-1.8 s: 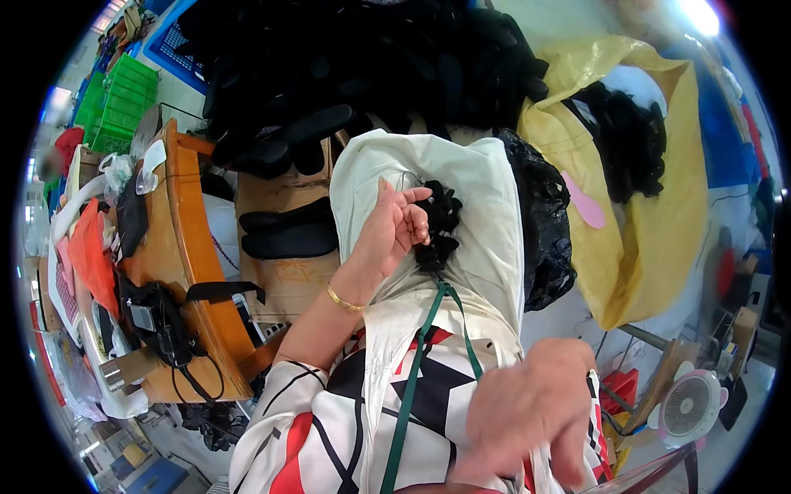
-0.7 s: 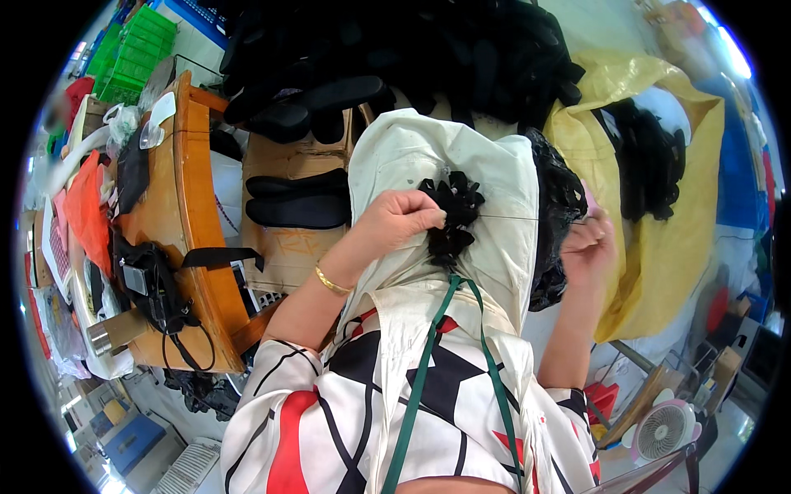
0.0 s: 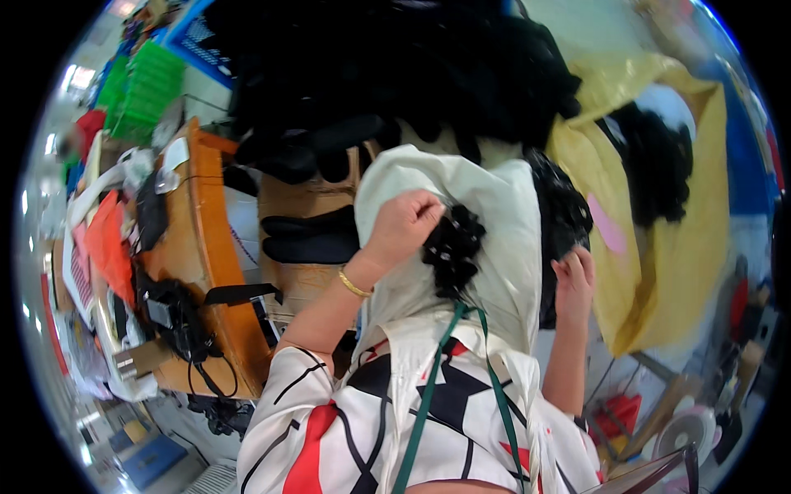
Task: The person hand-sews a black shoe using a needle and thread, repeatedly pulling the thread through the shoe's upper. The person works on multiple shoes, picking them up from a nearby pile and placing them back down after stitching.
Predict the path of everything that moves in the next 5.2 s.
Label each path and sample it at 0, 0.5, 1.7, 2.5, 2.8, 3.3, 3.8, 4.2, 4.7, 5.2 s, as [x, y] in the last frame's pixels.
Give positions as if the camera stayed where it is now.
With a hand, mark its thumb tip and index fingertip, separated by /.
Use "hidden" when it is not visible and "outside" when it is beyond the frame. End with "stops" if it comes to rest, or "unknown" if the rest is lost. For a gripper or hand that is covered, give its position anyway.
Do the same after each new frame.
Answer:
small black bow with rhinestone: hidden [458, 246] [448, 281] [450, 269] [450, 277] [455, 298] [455, 301] stops
sewing needle with black thread: [570, 251] [515, 248] [488, 268] [459, 262] [471, 276] [463, 294] [459, 295] [457, 303] [459, 305] [460, 298]
left hand: [439, 208]/[436, 209] [463, 219]/[460, 221] [442, 290]/[445, 278] [449, 277]/[449, 266] [443, 285]/[449, 273] [447, 300]/[457, 286] [447, 304]/[457, 291] [447, 311]/[456, 298] stops
right hand: [572, 257]/[573, 248] [520, 251]/[516, 247] [491, 279]/[486, 268] [463, 270]/[470, 256] [476, 281]/[479, 270] [481, 299]/[473, 294] [481, 305]/[468, 298] [470, 305]/[464, 303] [470, 308]/[465, 307] [464, 301]/[456, 282]

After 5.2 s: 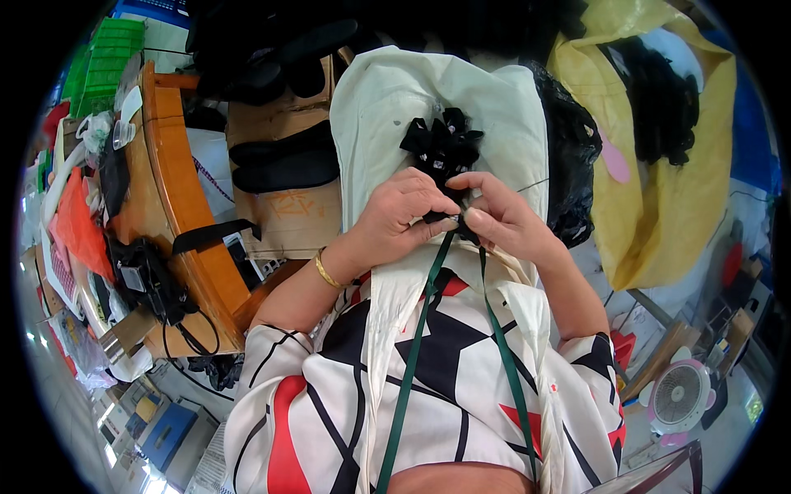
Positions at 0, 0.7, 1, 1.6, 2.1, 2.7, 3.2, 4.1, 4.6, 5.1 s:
black fabric shoe: [311, 43] [311, 43] [311, 43] [311, 43] [309, 44] [361, 119] [417, 175] [397, 175] [393, 184] [386, 177]
small black bow with rhinestone: [455, 221] [449, 184] [420, 167] [476, 132] [475, 136] [525, 108] [491, 119] [448, 110] [446, 94] [443, 169]
sewing needle with black thread: [459, 212] [432, 224] [643, 150] hidden hidden hidden hidden hidden hidden [437, 197]
left hand: [449, 228]/[455, 211] [444, 191]/[444, 176] [423, 173]/[421, 160] [404, 77]/[386, 55] [323, 52]/[311, 24] [314, 126]/[313, 105] [398, 221]/[411, 224] [411, 210]/[406, 178] [405, 177]/[401, 198] [399, 166]/[417, 167]
right hand: [465, 216]/[454, 193] [454, 234]/[451, 232] [663, 151]/[656, 161] [479, 145]/[483, 131] [480, 148]/[484, 140] [525, 126]/[518, 119] [493, 138]/[497, 133] [458, 132]/[468, 123] [458, 115]/[458, 114] [449, 201]/[449, 195]

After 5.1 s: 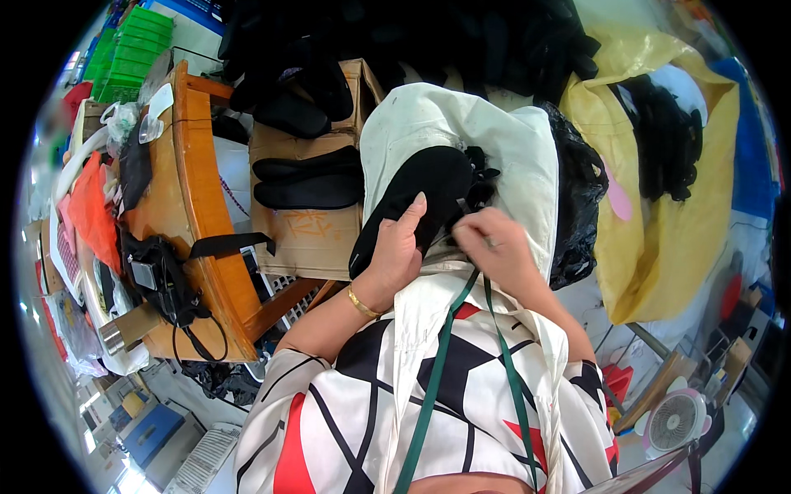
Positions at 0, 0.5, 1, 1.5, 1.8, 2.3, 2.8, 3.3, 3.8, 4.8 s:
black fabric shoe: [410, 207] [415, 202] [417, 196] [417, 192] [419, 197] [420, 195] [413, 198] [408, 205] [455, 162] [483, 187]
sewing needle with black thread: [455, 230] [587, 247] [444, 202] [441, 204] [445, 212] [443, 209] [439, 204] [437, 198] [506, 192] [618, 213]
left hand: [423, 198]/[438, 200] [429, 202]/[438, 194] [429, 199]/[435, 188] [431, 199]/[435, 185] [435, 210]/[438, 197] [429, 200]/[439, 193] [425, 200]/[434, 197] [448, 215]/[453, 213] [460, 220]/[452, 204] [480, 221]/[468, 218]
right hand: [466, 234]/[466, 228] [595, 244]/[593, 237] [460, 217]/[455, 209] [458, 218]/[452, 209] [458, 218]/[454, 214] [457, 218]/[452, 213] [450, 213]/[450, 207] [457, 205]/[459, 198] [523, 184]/[514, 190] [621, 221]/[622, 216]

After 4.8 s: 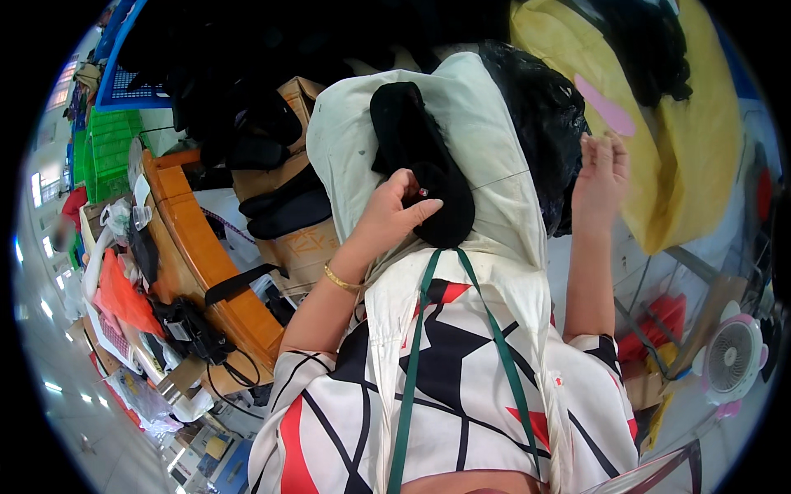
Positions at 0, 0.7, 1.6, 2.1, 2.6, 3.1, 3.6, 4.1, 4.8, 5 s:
small black bow with rhinestone: [424, 191] [425, 200] [445, 210] [443, 202] [445, 202] [438, 209] [422, 211] [431, 222] [429, 226] [426, 228]
sewing needle with black thread: [598, 133] [433, 201] [449, 211] [454, 208] [458, 210] [461, 169] [439, 179] [423, 216] [632, 162] [505, 165]
left hand: [437, 194]/[427, 194] [412, 191]/[422, 195] [441, 212]/[439, 206] [443, 207]/[440, 200] [447, 211]/[443, 206] [443, 212]/[441, 208] [425, 219]/[421, 211] [431, 228]/[431, 222] [424, 233]/[422, 225] [422, 236]/[421, 229]
right hand: [605, 141]/[605, 136] [450, 210]/[444, 203] [455, 214]/[456, 219] [458, 212]/[455, 212] [464, 220]/[455, 209] [473, 192]/[455, 167] [441, 194]/[438, 183] [436, 202]/[440, 209] [657, 154]/[648, 143] [517, 173]/[508, 165]

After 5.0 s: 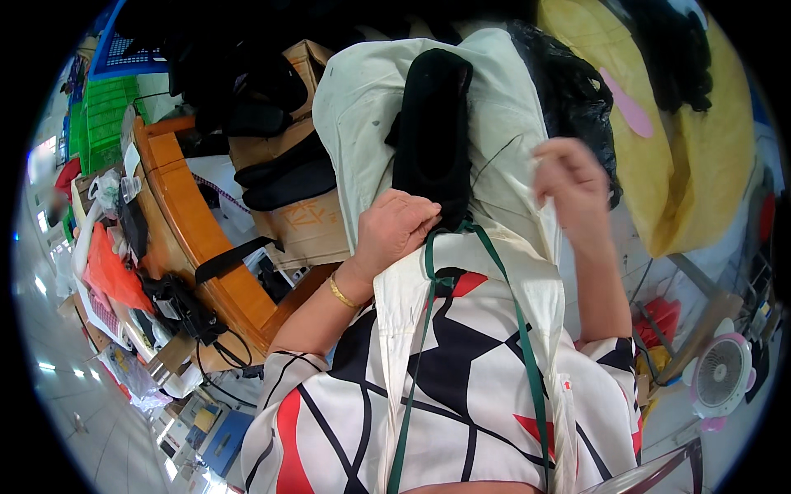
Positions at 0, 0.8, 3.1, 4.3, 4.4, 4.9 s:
small black bow with rhinestone: [441, 211] [441, 214] [434, 213] [424, 216] stops
sewing needle with black thread: [535, 153] [445, 196] [436, 193] [405, 193] [405, 191] [434, 151]
left hand: [435, 219]/[435, 211] [437, 221]/[432, 213] [432, 221]/[428, 213] [412, 226]/[419, 215] [414, 226]/[421, 216] [420, 221]/[420, 212]
right hand: [547, 164]/[539, 153] [467, 203]/[457, 196] [450, 193]/[442, 188] [427, 191]/[424, 178] [421, 196]/[415, 184] [438, 131]/[437, 144]

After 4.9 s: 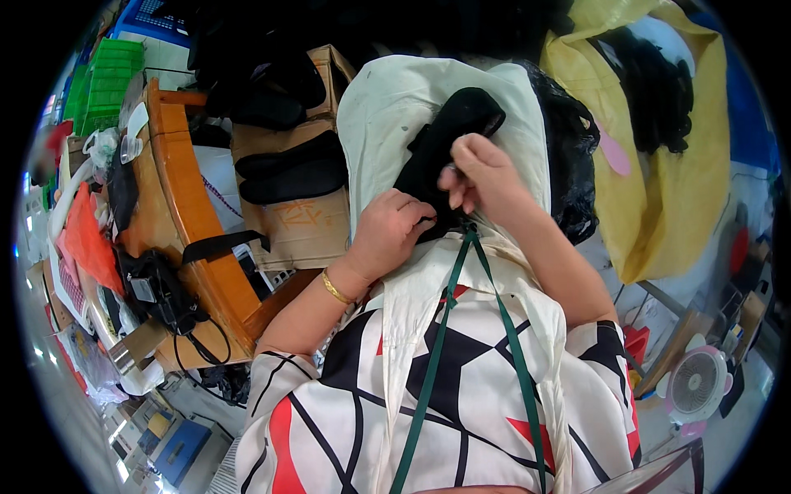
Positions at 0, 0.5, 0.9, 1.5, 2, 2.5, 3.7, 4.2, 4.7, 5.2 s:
black fabric shoe: [445, 158] [450, 159] [448, 159] [447, 158] [447, 159] [448, 158] [444, 168] [439, 162] [445, 161] [391, 157]
small black bow with rhinestone: [435, 219] [433, 216] [430, 215] [428, 215] [427, 216] [426, 223] [430, 216] [421, 215] [435, 214] [362, 120]
sewing needle with black thread: [454, 158] [486, 158] [437, 216] [436, 218] [432, 219] [420, 209] [518, 54] [575, 49] [624, 51] [656, 112]
left hand: [428, 223]/[430, 214] [430, 219]/[431, 210] [422, 221]/[420, 209] [422, 220]/[418, 210] [421, 222]/[416, 213] [414, 234]/[425, 219] [423, 223]/[424, 214] [420, 215]/[407, 210] [411, 233]/[381, 219] [371, 68]/[382, 64]
right hand: [460, 141]/[456, 152] [498, 159]/[493, 161] [453, 225]/[450, 217] [453, 231]/[448, 219] [445, 233]/[443, 224] [437, 211]/[435, 204] [543, 23]/[523, 36] [603, 33]/[573, 20] [638, 84]/[629, 57] [670, 132]/[665, 116]

